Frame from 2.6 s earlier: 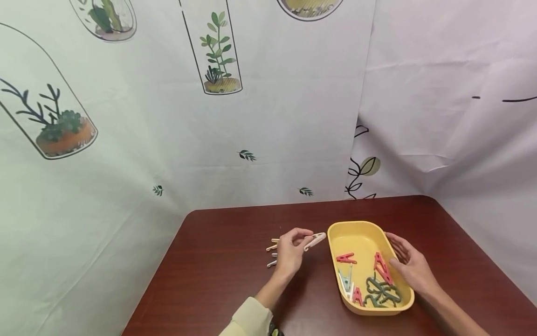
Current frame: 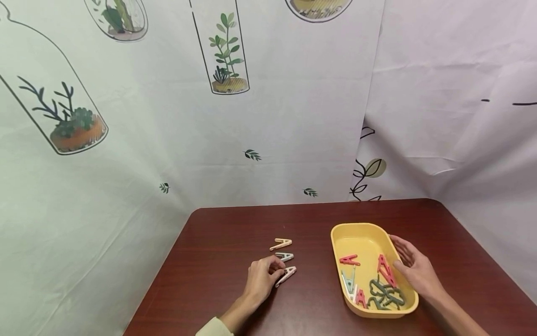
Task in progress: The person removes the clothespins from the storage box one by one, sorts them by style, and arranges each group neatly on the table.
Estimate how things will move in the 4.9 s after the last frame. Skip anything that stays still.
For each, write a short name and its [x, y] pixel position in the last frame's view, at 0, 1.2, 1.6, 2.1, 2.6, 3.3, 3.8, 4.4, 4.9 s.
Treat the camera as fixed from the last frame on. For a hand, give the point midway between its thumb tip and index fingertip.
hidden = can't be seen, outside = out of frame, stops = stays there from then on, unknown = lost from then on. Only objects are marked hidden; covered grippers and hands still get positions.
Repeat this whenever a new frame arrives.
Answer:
mint green clothespin: [349, 282] [349, 282] hidden hidden hidden hidden [377, 276] [376, 272] [384, 272]
left hand: [281, 273] [330, 232] [354, 240] [365, 256] [366, 262] [368, 275] [378, 273] [379, 262] [381, 260]

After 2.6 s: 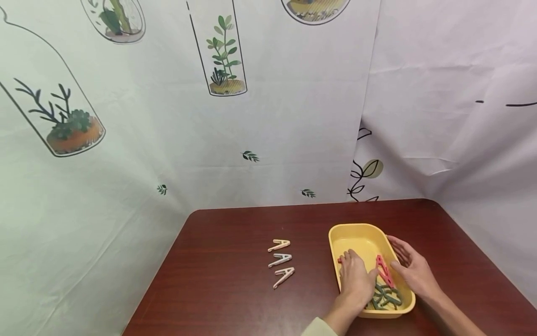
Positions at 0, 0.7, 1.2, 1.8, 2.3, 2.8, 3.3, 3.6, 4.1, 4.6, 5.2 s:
mint green clothespin: hidden hidden [375, 276] [374, 272] [382, 272] [388, 266] [383, 254] [363, 252] [338, 259] [328, 261] [298, 272]
left hand: [364, 262] [366, 275] [376, 273] [377, 262] [378, 260] [375, 256] [367, 250] [349, 248] [328, 258] [315, 266] [286, 281]

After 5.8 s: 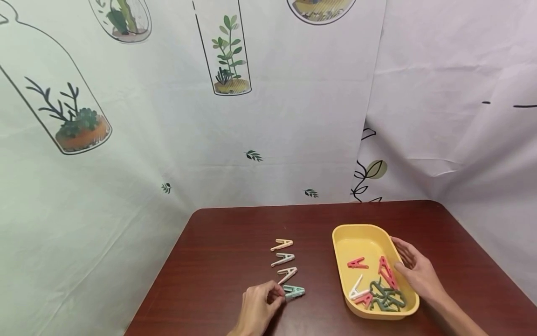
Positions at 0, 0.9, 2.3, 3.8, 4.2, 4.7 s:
white clothespin: [357, 288] [357, 288] [357, 288] hidden hidden [376, 272]
left hand: [281, 301] [278, 312] [354, 250] unknown

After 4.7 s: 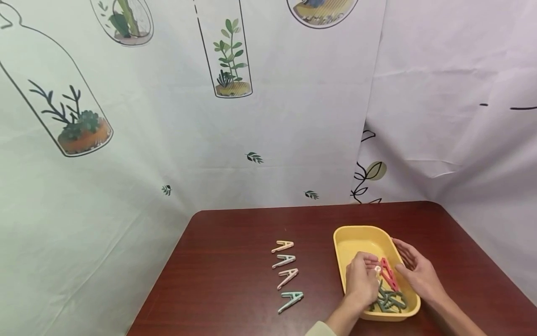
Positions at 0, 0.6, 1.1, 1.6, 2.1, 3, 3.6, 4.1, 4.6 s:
white clothespin: [378, 273] [379, 279] [379, 270] [366, 261] [336, 263] [304, 294] [300, 303] [297, 320] [295, 324]
left hand: [377, 269] [375, 262] [369, 254] [350, 251] [319, 254] [287, 289] [284, 303] [281, 325] outside

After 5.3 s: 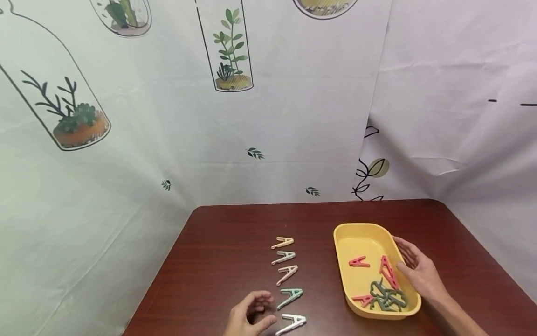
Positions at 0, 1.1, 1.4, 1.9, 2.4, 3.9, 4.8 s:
left hand: [269, 312] [305, 236] [327, 231] [360, 235] [376, 249] [383, 267] [387, 258]

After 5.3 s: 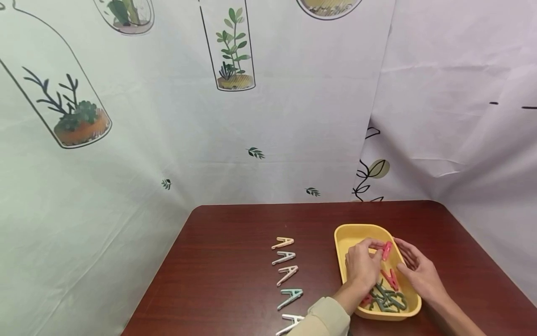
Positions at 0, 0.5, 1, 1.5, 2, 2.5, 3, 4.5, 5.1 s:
small red clothespin: [387, 251] [381, 241] [375, 237] [345, 227] [299, 222] [267, 230] [259, 241] [260, 247] [260, 247]
left hand: [385, 250] [377, 240] [370, 234] [339, 224] [293, 220] [260, 228] [252, 239] [245, 233] [253, 211]

